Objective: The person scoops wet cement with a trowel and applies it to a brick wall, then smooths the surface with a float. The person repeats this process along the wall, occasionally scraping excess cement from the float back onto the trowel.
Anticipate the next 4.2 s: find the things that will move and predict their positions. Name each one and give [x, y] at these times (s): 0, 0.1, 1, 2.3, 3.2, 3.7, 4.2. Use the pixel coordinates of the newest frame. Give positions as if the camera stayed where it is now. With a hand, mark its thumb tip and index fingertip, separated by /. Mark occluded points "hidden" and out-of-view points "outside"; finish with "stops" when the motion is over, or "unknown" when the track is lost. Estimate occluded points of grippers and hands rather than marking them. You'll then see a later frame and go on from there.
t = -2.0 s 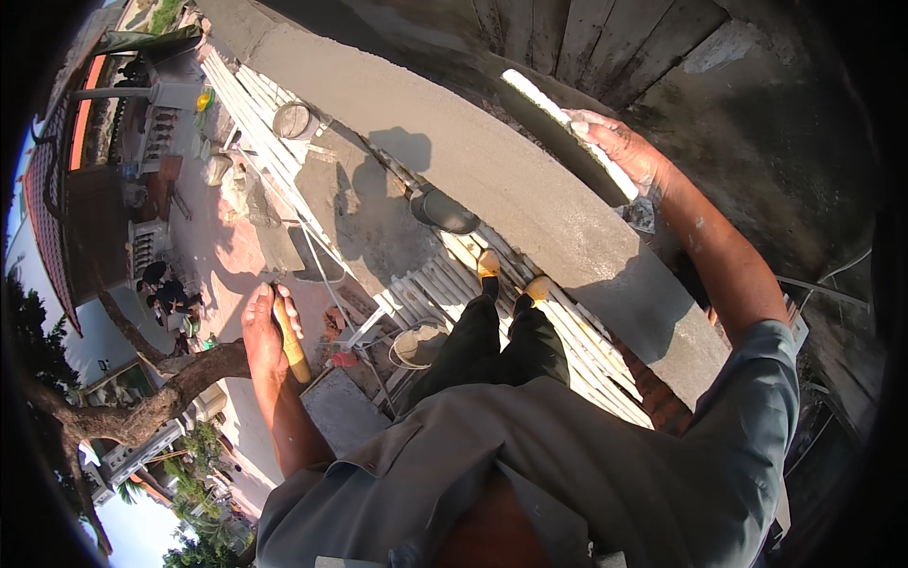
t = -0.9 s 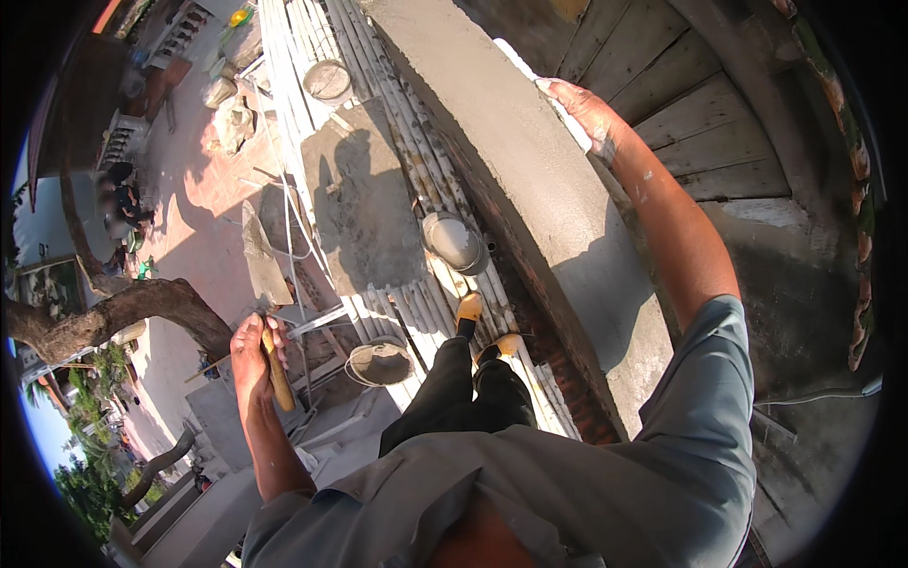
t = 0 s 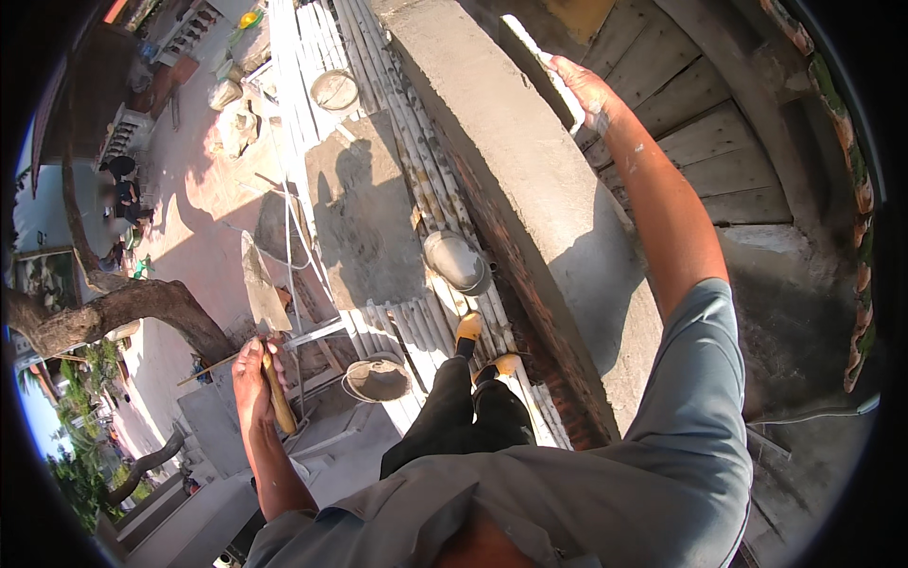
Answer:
steel trowel with wooden handle: [268, 327] [267, 327] [266, 328] [356, 309] [389, 309] [376, 302] [378, 307]
white rectangular foam float: [541, 74] [528, 47] [622, 238] [692, 461] [691, 530] [704, 471] [698, 534]
left hand: [252, 337]/[272, 350] [251, 338]/[271, 352] [251, 336]/[269, 348] [347, 301]/[359, 322] [382, 300]/[387, 321] [366, 306]/[373, 324] [371, 310]/[379, 329]
right hand: [546, 60]/[533, 64] [528, 24]/[515, 33] [624, 219]/[607, 208] [693, 475]/[688, 439] [695, 533]/[694, 518] [705, 486]/[704, 447] [699, 538]/[702, 521]

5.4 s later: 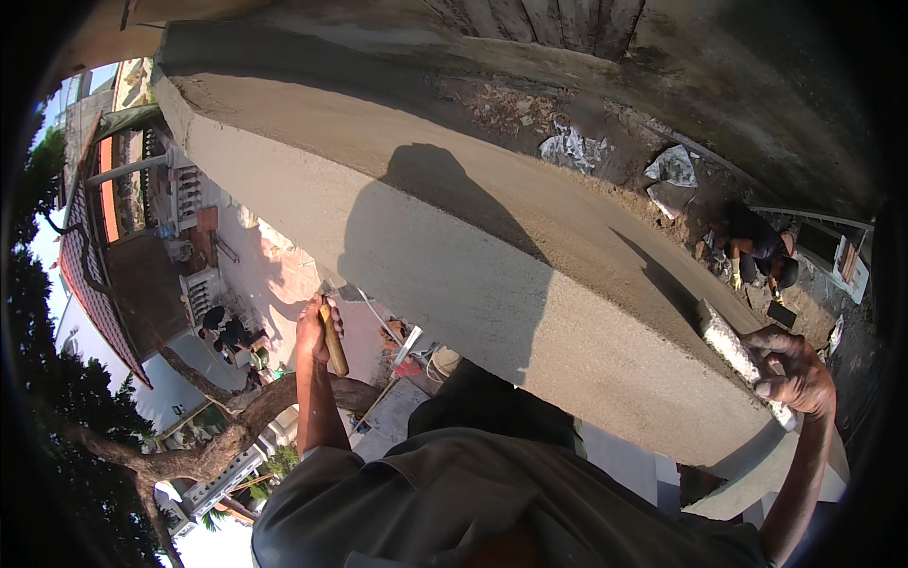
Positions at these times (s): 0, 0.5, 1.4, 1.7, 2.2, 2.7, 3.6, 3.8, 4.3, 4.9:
steel trowel with wooden handle: [326, 312] [317, 303] [307, 371] [309, 370] [312, 369] [309, 357] [288, 331] [288, 325] [295, 337] [300, 349]
white rectangular foam float: [746, 364] [607, 223] [252, 89] [259, 139] [248, 98] [427, 108] [757, 344] [791, 426] [573, 231] [793, 396]
left hand: [315, 293]/[331, 305] [309, 293]/[324, 302] [305, 377]/[317, 377] unknown
right hand: [754, 400]/[750, 344] [633, 320]/[625, 182] [256, 106]/[243, 73] [274, 152]/[251, 128] [251, 113]/[238, 85] [435, 144]/[407, 69] [729, 352]/[780, 323] [781, 418]/[807, 418] [544, 276]/[568, 200] [785, 430]/[838, 360]

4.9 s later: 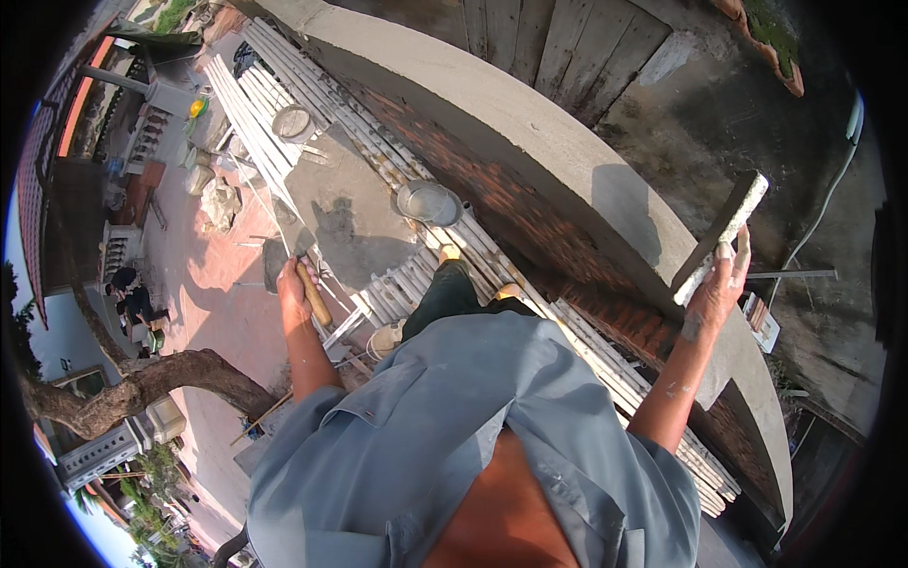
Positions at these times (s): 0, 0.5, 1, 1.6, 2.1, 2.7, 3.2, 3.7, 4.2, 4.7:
steel trowel with wooden handle: [297, 254] [290, 208] [263, 191] [256, 239] [256, 251] [258, 244] [226, 187] [228, 108] [233, 71] [247, 50]
white rectangular foam float: [721, 239] [701, 205] [512, 128] [393, 42] [373, 32] [370, 33] [367, 33] [389, 46] [598, 203] [446, 74]
left hand: [293, 255]/[305, 261] [287, 204]/[298, 211] [261, 192]/[270, 199] [252, 241]/[260, 245] [255, 256]/[263, 258] [256, 251]/[262, 252] [239, 199]/[230, 201] [235, 112]/[231, 120] [240, 78]/[233, 84] [253, 58]/[248, 64]
right hand: [723, 243]/[741, 225] [703, 203]/[727, 192] [502, 155]/[515, 106] [391, 62]/[390, 29] [371, 48]/[369, 22] [363, 51]/[368, 26] [360, 53]/[363, 26] [369, 66]/[381, 39] [578, 205]/[617, 193] [422, 94]/[442, 62]

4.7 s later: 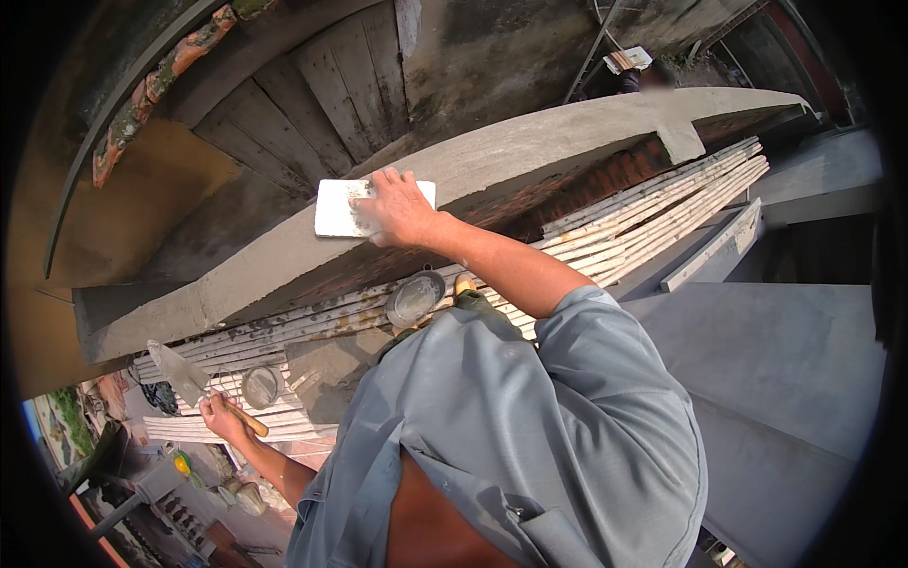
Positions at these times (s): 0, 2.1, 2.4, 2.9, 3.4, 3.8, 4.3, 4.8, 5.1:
steel trowel with wooden handle: [199, 390] [225, 424] [179, 319] [235, 277] [203, 262] [197, 312] [246, 330] [249, 338] [232, 316]
white rectangular foam float: [373, 209] [232, 200] [233, 216] [244, 179] [237, 233] [250, 210] [269, 225] [298, 237] [306, 257]
left hand: [211, 389]/[215, 397] [244, 437]/[246, 432] [198, 338]/[198, 330] [257, 303]/[265, 296] [234, 300]/[213, 296] [223, 348]/[231, 339] [240, 362]/[259, 366] [263, 372]/[249, 363] [242, 347]/[231, 343]
right hand: [379, 240]/[357, 205] [229, 175]/[229, 181] [231, 189]/[223, 198] [252, 145]/[236, 160] [236, 202]/[224, 216] [255, 174]/[233, 201] [271, 191]/[247, 222] [303, 206]/[284, 227] [314, 223]/[290, 249]

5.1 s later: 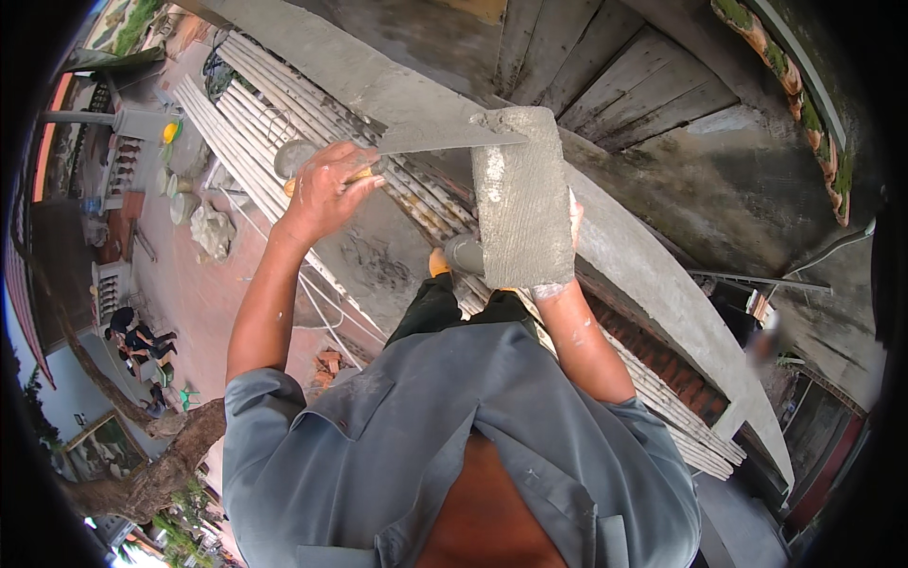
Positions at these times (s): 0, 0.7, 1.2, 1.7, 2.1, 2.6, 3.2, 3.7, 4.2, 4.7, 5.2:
steel trowel with wooden handle: [404, 146] [415, 132] [414, 161] [321, 133] [346, 147] [391, 143] [322, 142] [274, 203] [260, 126] [267, 72] [305, 116]
white rectangular foam float: [524, 196] [587, 241] [606, 239] [603, 232] [608, 234] [621, 240] [582, 101] [492, 97] stops
left hand: [379, 181]/[371, 162] [395, 153]/[380, 155] [396, 176]/[378, 176] [309, 140]/[313, 160] [334, 143]/[330, 170] [375, 131]/[366, 159] [302, 172]/[293, 192] [262, 238]/[271, 244] [257, 154]/[252, 154] [274, 93]/[265, 96] [300, 139]/[291, 142]
right hand: [565, 189]/[520, 172] [625, 243]/[592, 223] [648, 251]/[621, 230] [647, 245]/[620, 224] [649, 251]/[623, 227] [659, 260]/[637, 237] [600, 93]/[580, 81] [490, 93]/[479, 89] [494, 93]/[491, 90] stops

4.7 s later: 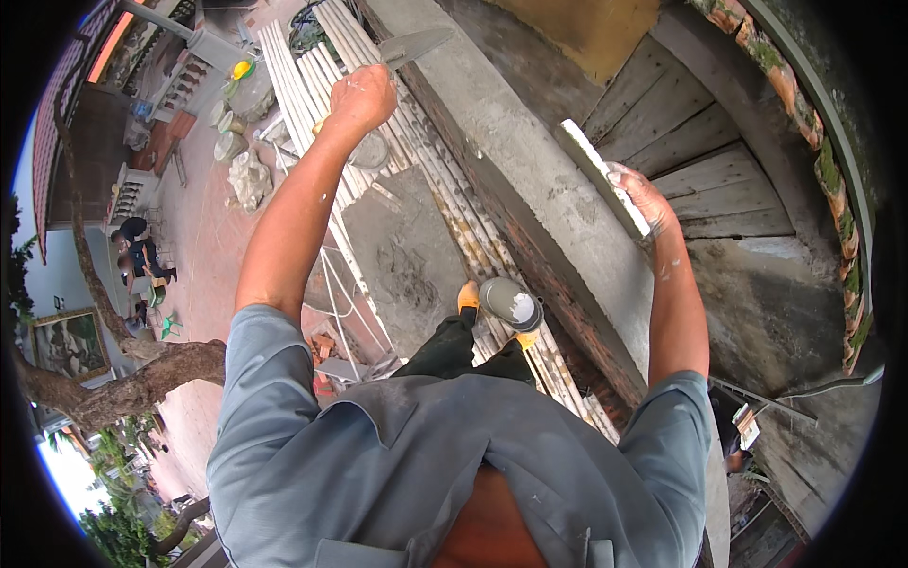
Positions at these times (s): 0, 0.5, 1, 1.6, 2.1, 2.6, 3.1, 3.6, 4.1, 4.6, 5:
steel trowel with wooden handle: [390, 60] [423, 127] [513, 177] [526, 212] [484, 164] [482, 202] [552, 260] [566, 286] [550, 289] [406, 253] [369, 249]
white rectangular foam float: [603, 180] [602, 176] [598, 177] [599, 177] [598, 178] [594, 174] [590, 166] [587, 164] [599, 182] [644, 214] [514, 218]
left hand: [392, 86]/[379, 83] [411, 150]/[397, 148] [476, 205]/[486, 179] [496, 233]/[480, 216] [470, 163]/[445, 165] [465, 202]/[459, 220] [551, 265]/[535, 280] [569, 300]/[546, 300] [550, 305]/[529, 298] [407, 276]/[407, 285] [365, 266]/[370, 276]
right hand: [609, 177]/[598, 165] [607, 174]/[594, 166] [603, 171]/[588, 165] [604, 169]/[588, 162] [605, 174]/[591, 166] [598, 167]/[584, 163] [594, 161]/[578, 157] [589, 159]/[576, 155] [600, 177]/[587, 176] [641, 230]/[657, 184] [517, 254]/[514, 203]

